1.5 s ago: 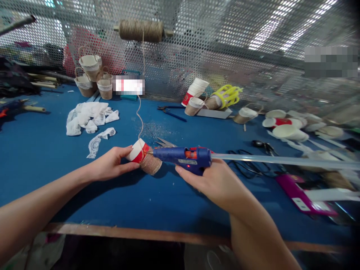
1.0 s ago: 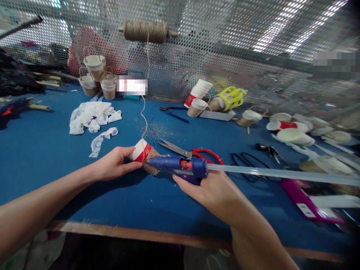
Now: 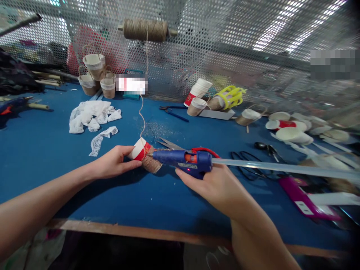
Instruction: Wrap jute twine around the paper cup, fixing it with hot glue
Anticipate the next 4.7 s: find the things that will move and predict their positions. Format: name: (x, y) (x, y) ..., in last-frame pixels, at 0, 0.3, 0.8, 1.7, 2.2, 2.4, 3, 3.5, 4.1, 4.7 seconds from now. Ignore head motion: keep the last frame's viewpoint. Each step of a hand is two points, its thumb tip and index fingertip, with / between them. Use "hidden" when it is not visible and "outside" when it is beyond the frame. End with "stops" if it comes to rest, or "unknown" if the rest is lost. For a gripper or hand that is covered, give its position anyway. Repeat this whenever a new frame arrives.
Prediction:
red and white paper cup partly wrapped in twine: (146, 155) (146, 155) (148, 157) (148, 156) (150, 160) (151, 163) (152, 167) (154, 170) stops
blue hot glue gun: (187, 160) (185, 160) (187, 149) (180, 128) (177, 132) stops
jute twine strand: (141, 116) (141, 116) (141, 116) (141, 116) (141, 116) (141, 116) (162, 115) stops
left hand: (143, 162)/(147, 158) (144, 162)/(147, 160) (143, 164)/(147, 161) (142, 163)/(144, 159) (143, 168)/(145, 164) (143, 170)/(145, 167) (145, 173)/(150, 167) (146, 177)/(151, 173) (146, 178)/(152, 172) (145, 179)/(158, 170)
right hand: (180, 170)/(180, 172) (179, 171)/(180, 175) (178, 158)/(189, 169) (181, 130)/(183, 128) (164, 127)/(164, 138) unknown

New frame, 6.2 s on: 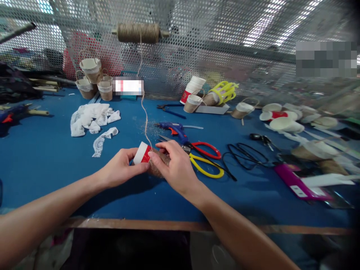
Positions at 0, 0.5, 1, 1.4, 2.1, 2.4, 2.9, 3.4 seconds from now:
red and white paper cup partly wrapped in twine: (149, 158) (148, 158) (148, 155) (149, 155) (151, 151) (147, 146) (144, 147) (144, 148)
blue hot glue gun: (175, 129) (175, 129) (175, 129) (169, 126) (194, 112) (194, 134) (183, 148) (178, 153)
jute twine strand: (146, 120) (145, 120) (142, 111) stops
left hand: (151, 164)/(152, 162) (149, 164)/(152, 161) (149, 161)/(151, 157) (148, 160)/(149, 159) (145, 160)/(146, 158) (143, 153)/(143, 151) (143, 153)/(147, 149) (143, 154)/(144, 153)
right hand: (151, 154)/(154, 148) (151, 153)/(154, 149) (166, 140)/(167, 137) (173, 128)/(174, 133) (184, 128)/(185, 124) (180, 148)/(179, 150) (176, 156)/(179, 159) (175, 159)/(170, 154)

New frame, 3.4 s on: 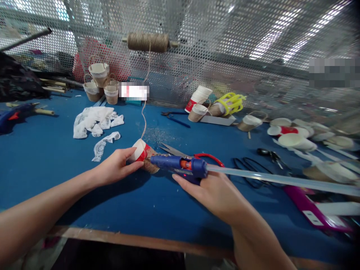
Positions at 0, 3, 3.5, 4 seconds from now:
blue hot glue gun: (181, 166) (191, 156) (190, 158) (186, 165)
right hand: (177, 171)/(171, 164) (180, 167)/(197, 181) (179, 167)/(195, 180) (177, 172)/(176, 173)

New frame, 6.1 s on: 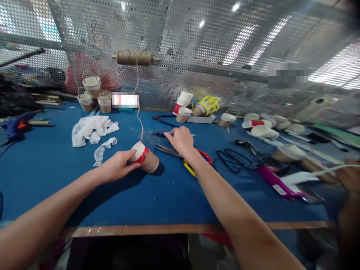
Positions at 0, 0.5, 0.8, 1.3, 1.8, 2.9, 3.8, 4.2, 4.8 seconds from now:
red and white paper cup partly wrapped in twine: (145, 157) (145, 159) (151, 170) (153, 171) (153, 172) (154, 169) (146, 166) stops
jute twine strand: (139, 120) (139, 120) (142, 127) (160, 127) (161, 130) (157, 128) (149, 128) stops
left hand: (140, 164)/(136, 164) (142, 165)/(138, 166) (146, 176)/(144, 175) (149, 176)/(151, 171) (149, 176)/(152, 171) (147, 177)/(151, 173) (151, 171)/(149, 167) (150, 176)/(147, 170) (151, 176)/(148, 169)
right hand: (164, 132)/(166, 136) (147, 134)/(146, 141) (135, 145)/(136, 152) (159, 151)/(159, 153) (159, 152)/(161, 156) (157, 151)/(160, 158) (152, 157)/(153, 162) (151, 159)/(152, 162) (151, 154)/(152, 159)

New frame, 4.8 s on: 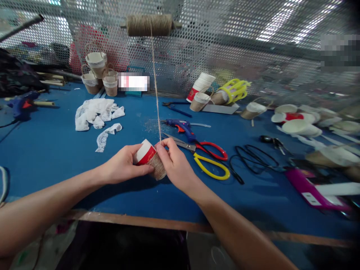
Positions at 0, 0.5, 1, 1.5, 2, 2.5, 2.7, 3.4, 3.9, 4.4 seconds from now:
red and white paper cup partly wrapped in twine: (151, 158) (148, 156) (147, 157) (157, 170) (153, 169) (155, 185) (157, 165) (152, 151) (153, 153) (150, 148)
blue hot glue gun: (182, 127) (182, 127) (182, 127) (182, 127) (182, 127) (182, 127) (182, 127) (179, 127) (197, 122) (198, 148)
jute twine strand: (158, 115) (155, 116) (154, 115) (151, 102) (142, 109) (128, 116) (126, 122) stops
spool of jute twine: (149, 25) (149, 25) (149, 25) (149, 25) (151, 16) (145, 19) (147, 26) stops
left hand: (155, 168)/(153, 160) (154, 164)/(153, 162) (151, 164)/(152, 162) (157, 178)/(161, 174) (150, 168)/(153, 163) (146, 184)/(151, 178) (152, 172)/(155, 168) (150, 157)/(152, 155) (151, 158)/(154, 156) (148, 153)/(151, 152)
right hand: (158, 145)/(159, 150) (157, 150)/(158, 153) (155, 150)/(156, 153) (148, 87)/(147, 93) (153, 148)/(150, 150) (149, 157)/(148, 161) (169, 135)/(165, 134) (181, 128)/(182, 127) (192, 140)/(187, 136) (185, 160)/(184, 158)

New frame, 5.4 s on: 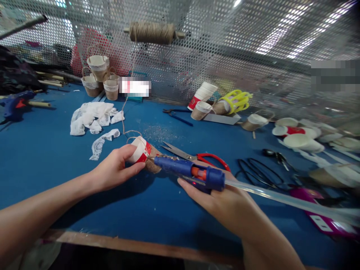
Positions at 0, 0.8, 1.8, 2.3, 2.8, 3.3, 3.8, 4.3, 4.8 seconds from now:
red and white paper cup partly wrapped in twine: (145, 154) (146, 154) (153, 161) (153, 162) (150, 160) (149, 158) (148, 158) (153, 162) (153, 164)
blue hot glue gun: (191, 173) (194, 172) (216, 164) (217, 163) (206, 173) (203, 175) (202, 174) (215, 167) (216, 165)
left hand: (144, 162)/(145, 161) (145, 163)/(147, 162) (144, 171)/(148, 172) (143, 173)/(148, 173) (146, 168)/(147, 167) (146, 167)/(146, 166) (146, 167)/(147, 165) (144, 173)/(147, 172) (144, 174)/(148, 174)
right hand: (187, 174)/(182, 179) (190, 179)/(180, 183) (197, 170)/(188, 172) (198, 170)/(186, 170) (201, 181)/(183, 177) (201, 183)/(180, 179) (205, 181)/(183, 180) (202, 177)/(189, 175) (193, 172)/(199, 180)

